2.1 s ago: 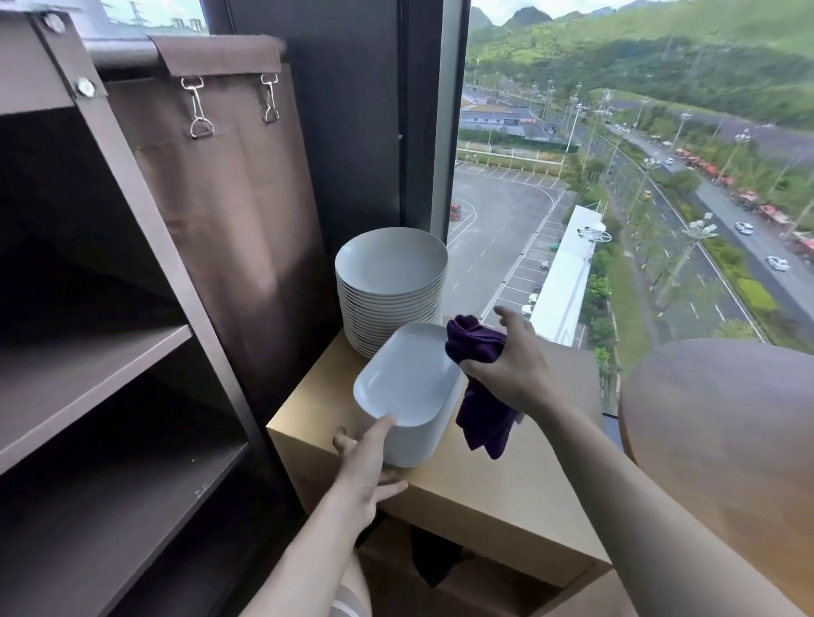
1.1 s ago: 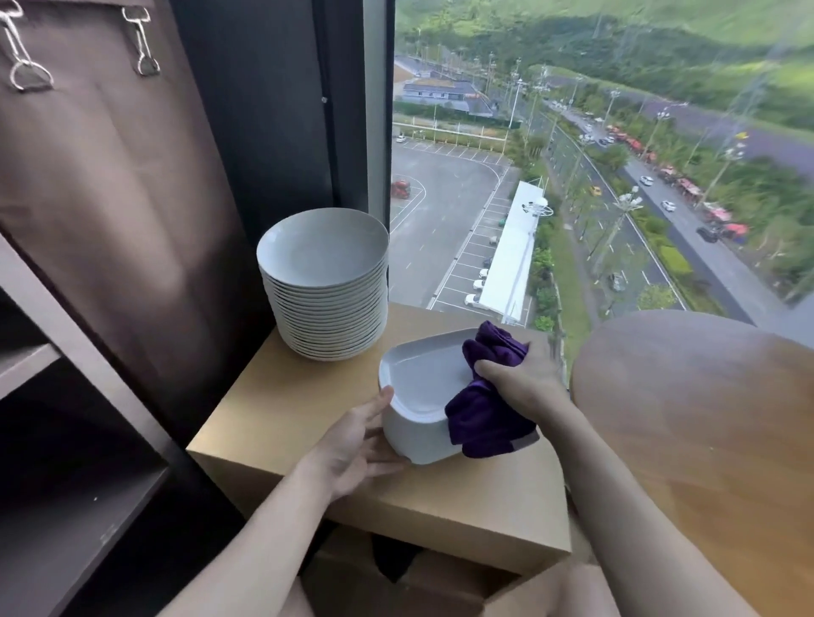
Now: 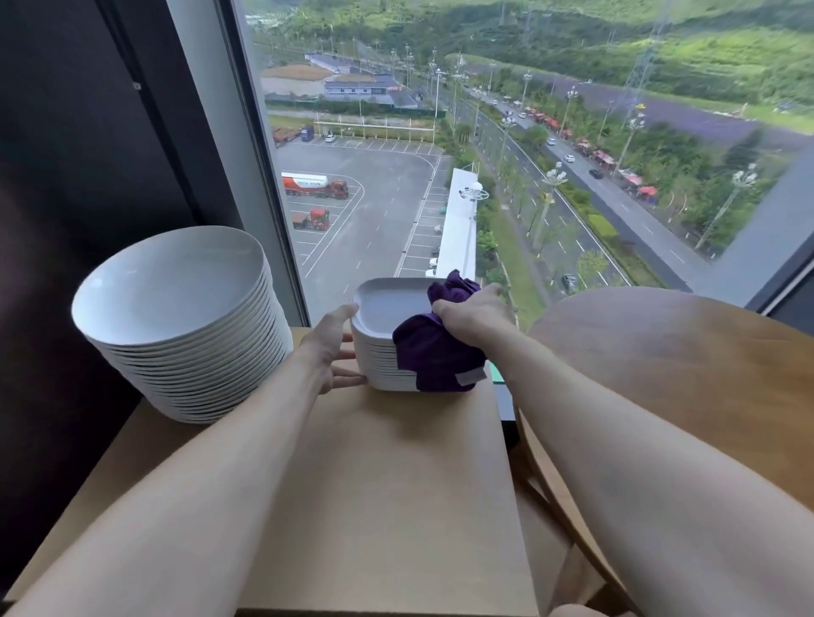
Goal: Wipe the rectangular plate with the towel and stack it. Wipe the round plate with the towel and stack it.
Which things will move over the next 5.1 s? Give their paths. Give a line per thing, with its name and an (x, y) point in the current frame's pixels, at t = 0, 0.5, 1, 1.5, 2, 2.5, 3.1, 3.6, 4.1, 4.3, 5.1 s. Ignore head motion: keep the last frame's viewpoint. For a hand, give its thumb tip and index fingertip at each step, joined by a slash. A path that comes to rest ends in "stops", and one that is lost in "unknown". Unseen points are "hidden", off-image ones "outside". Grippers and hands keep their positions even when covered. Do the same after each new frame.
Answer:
purple towel: (438, 338) (435, 327) (444, 330) (423, 351) (372, 471) (253, 317) (233, 290) (231, 290) (230, 299) (237, 316) (401, 436)
stack of white rectangular plates: (410, 333) (403, 323) (412, 311) stops
stack of white round plates: (186, 326) (186, 326) (186, 326) (186, 326) (186, 326) (186, 326) (182, 329) (180, 328) (180, 332) (183, 348) (316, 466)
white round plate: (169, 285) (169, 285) (169, 285) (169, 285) (169, 285) (169, 285) (163, 286) (165, 286) (162, 292) (165, 307) (309, 427)
left hand: (363, 305)/(364, 340) (354, 289)/(360, 331) (301, 320)/(301, 342) (170, 411)/(197, 417) (136, 504)/(170, 499) (60, 344)/(74, 349) (80, 289)/(132, 314) (71, 285)/(161, 309) (75, 286)/(155, 311) (78, 302)/(161, 326) (203, 422)/(281, 425)
right hand: (442, 304)/(488, 292) (436, 294)/(477, 285) (441, 290)/(482, 285) (415, 304)/(459, 293) (361, 414)/(410, 397) (223, 263)/(279, 249) (183, 248)/(231, 250) (207, 253)/(219, 278) (210, 263)/(214, 285) (215, 278)/(221, 296) (389, 394)/(375, 398)

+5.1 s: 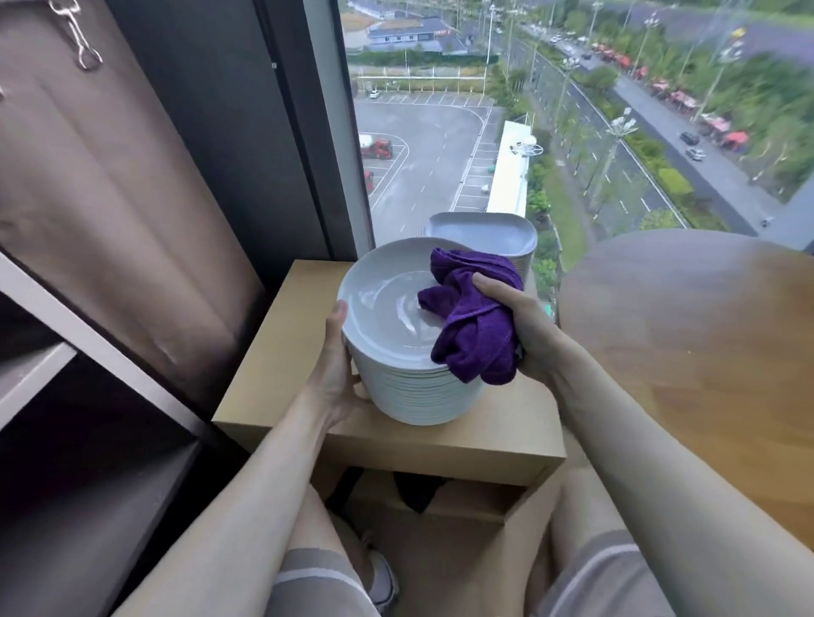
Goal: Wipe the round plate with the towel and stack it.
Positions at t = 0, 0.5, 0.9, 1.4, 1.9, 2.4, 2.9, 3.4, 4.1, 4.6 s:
purple towel: (474, 314) (556, 313) (561, 316) (548, 308) (476, 300) (549, 311) (480, 305) (516, 340) (480, 310) (522, 341)
stack of white round plates: (413, 336) (485, 332) (488, 334) (500, 337) stops
white round plate: (413, 304) (490, 300) (495, 301) (509, 300) stops
left hand: (347, 297)/(386, 313) (429, 293)/(457, 308) (444, 298)/(453, 296) (439, 319)/(431, 258) (448, 305)/(438, 263) (443, 321)/(432, 261) (488, 357)/(434, 260) stops
right hand: (469, 279)/(454, 294) (558, 276)/(532, 293) (561, 280)/(583, 263) (534, 314)/(528, 269) (454, 306)/(435, 267) (541, 312)/(510, 280) (462, 298)/(440, 261) (517, 344)/(471, 324) (463, 316)/(426, 279) (506, 345)/(472, 316)

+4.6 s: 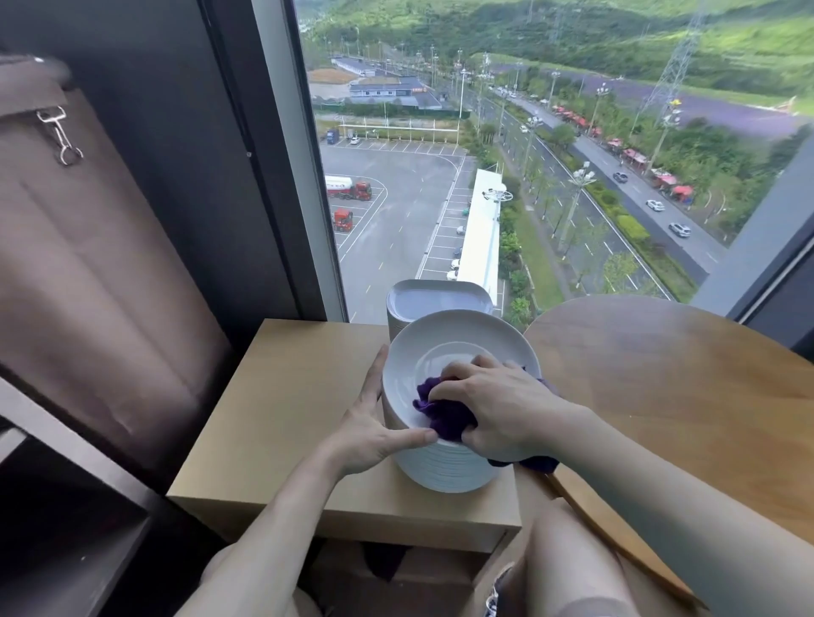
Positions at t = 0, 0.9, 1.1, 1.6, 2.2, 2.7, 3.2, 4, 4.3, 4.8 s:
purple towel: (468, 417) (436, 388) (448, 404) (527, 407) (439, 392) (529, 432) (503, 384) (468, 393) (475, 402) (502, 384)
white round plate: (462, 377) (462, 377) (462, 377) (462, 377) (462, 377) (462, 377) (462, 377) (454, 377) (452, 374) (407, 365)
left hand: (440, 440)/(389, 341) (439, 438)/(390, 343) (436, 440)/(391, 344) (439, 438)/(391, 342) (438, 438)/(394, 345) (434, 435)/(389, 344) (433, 432)/(384, 349) (395, 394)/(401, 387) (387, 384)/(395, 352) (336, 371)/(340, 345)
right hand: (454, 422)/(424, 392) (414, 394)/(387, 355) (434, 423)/(401, 399) (491, 387)/(471, 352) (413, 391)/(390, 353) (489, 405)/(477, 392) (458, 368)/(460, 344) (442, 378)/(441, 335) (447, 383)/(441, 336) (478, 357)/(477, 303)

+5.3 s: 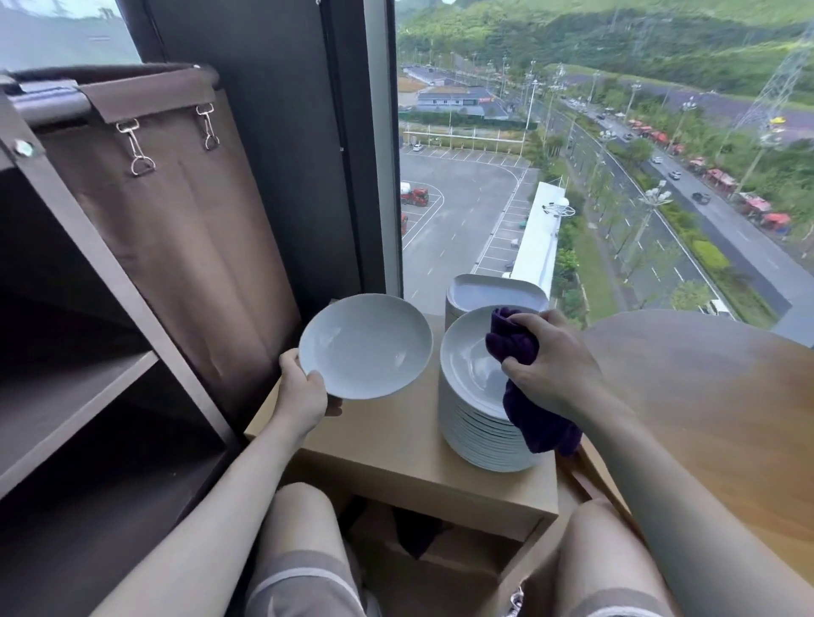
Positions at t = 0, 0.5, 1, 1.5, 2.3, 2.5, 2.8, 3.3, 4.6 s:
purple towel: (527, 384) (514, 393) (513, 395) (518, 397) (515, 378) (535, 376) (532, 370) (513, 389) (521, 383)
white round plate: (365, 346) (346, 389) (347, 395) stops
left hand: (309, 374)/(307, 350) (301, 420)/(294, 401) (307, 423)/(296, 405) (325, 425)/(312, 417) (488, 349)/(482, 333) (512, 361)/(510, 357) (494, 347)/(487, 344) (463, 348)/(460, 347) (475, 319)/(469, 311)
right hand: (507, 355)/(510, 312) (489, 366)/(489, 328) (484, 368)/(485, 335) (500, 359)/(511, 348) (526, 353)/(525, 326) (547, 349)/(541, 320) (548, 343)/(552, 327) (576, 355)/(571, 340) (495, 356)/(515, 346)

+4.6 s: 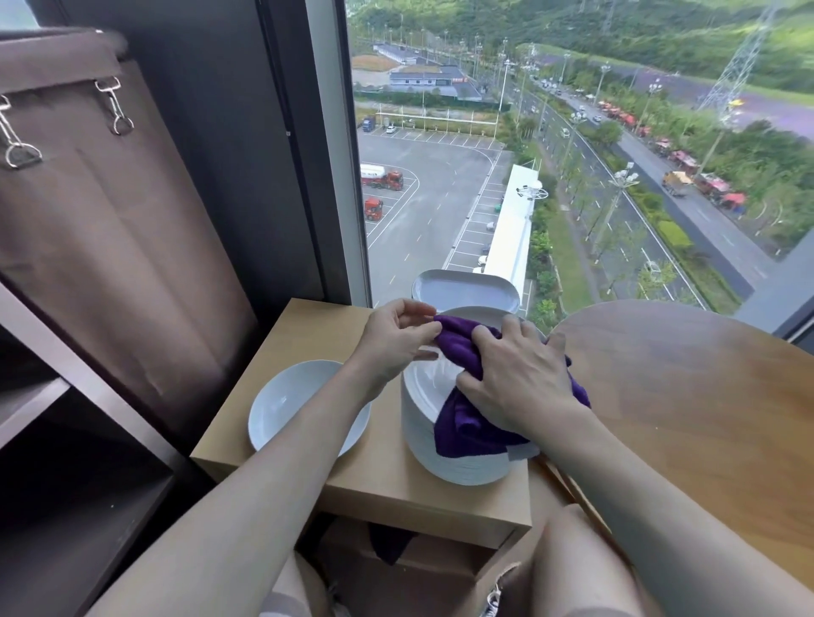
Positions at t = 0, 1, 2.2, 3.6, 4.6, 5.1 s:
purple towel: (490, 394) (498, 388) (509, 379) (489, 413) (503, 375) (525, 425)
left hand: (438, 325)/(433, 316) (407, 361)/(406, 331) (421, 382)/(415, 328) (413, 386)/(412, 334) stops
right hand: (461, 366)/(482, 353) (427, 377)/(423, 350) (445, 386)/(438, 340) (425, 411)/(430, 400) (438, 368)/(437, 355) (478, 434)/(478, 434)

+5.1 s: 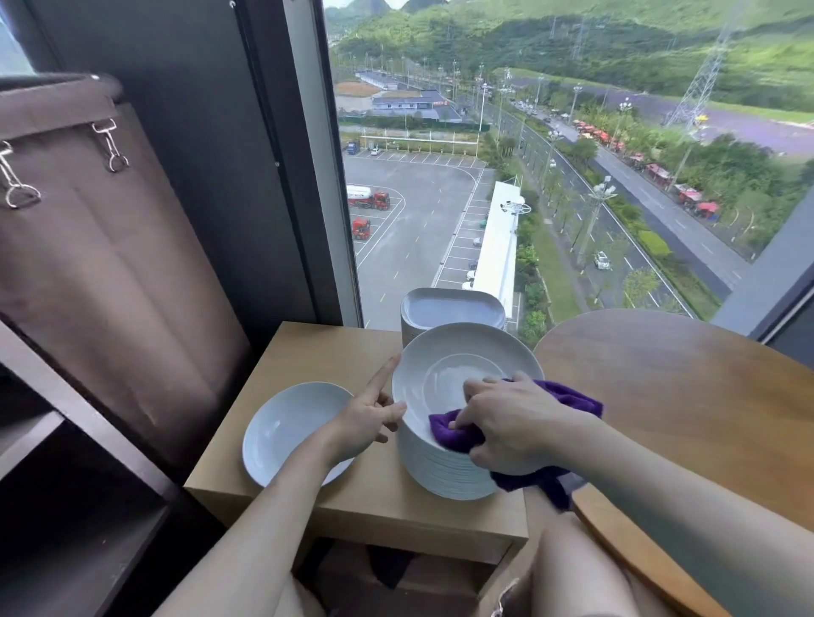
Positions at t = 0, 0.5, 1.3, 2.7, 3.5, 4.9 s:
purple towel: (515, 435) (521, 367) (542, 414) (532, 416) (500, 409) (506, 426)
white round plate: (467, 387) (467, 387) (467, 387) (466, 385) (326, 364) (304, 434)
left hand: (404, 400)/(402, 351) (412, 397)/(408, 347) (405, 398)/(403, 349) (395, 384)/(406, 351) (258, 392)/(266, 368) (266, 462)/(246, 450)
right hand: (471, 446)/(471, 446) (477, 363)/(487, 364) (492, 398)/(503, 402) (504, 401)/(499, 377) (488, 384)/(480, 348) (466, 409)/(463, 391)

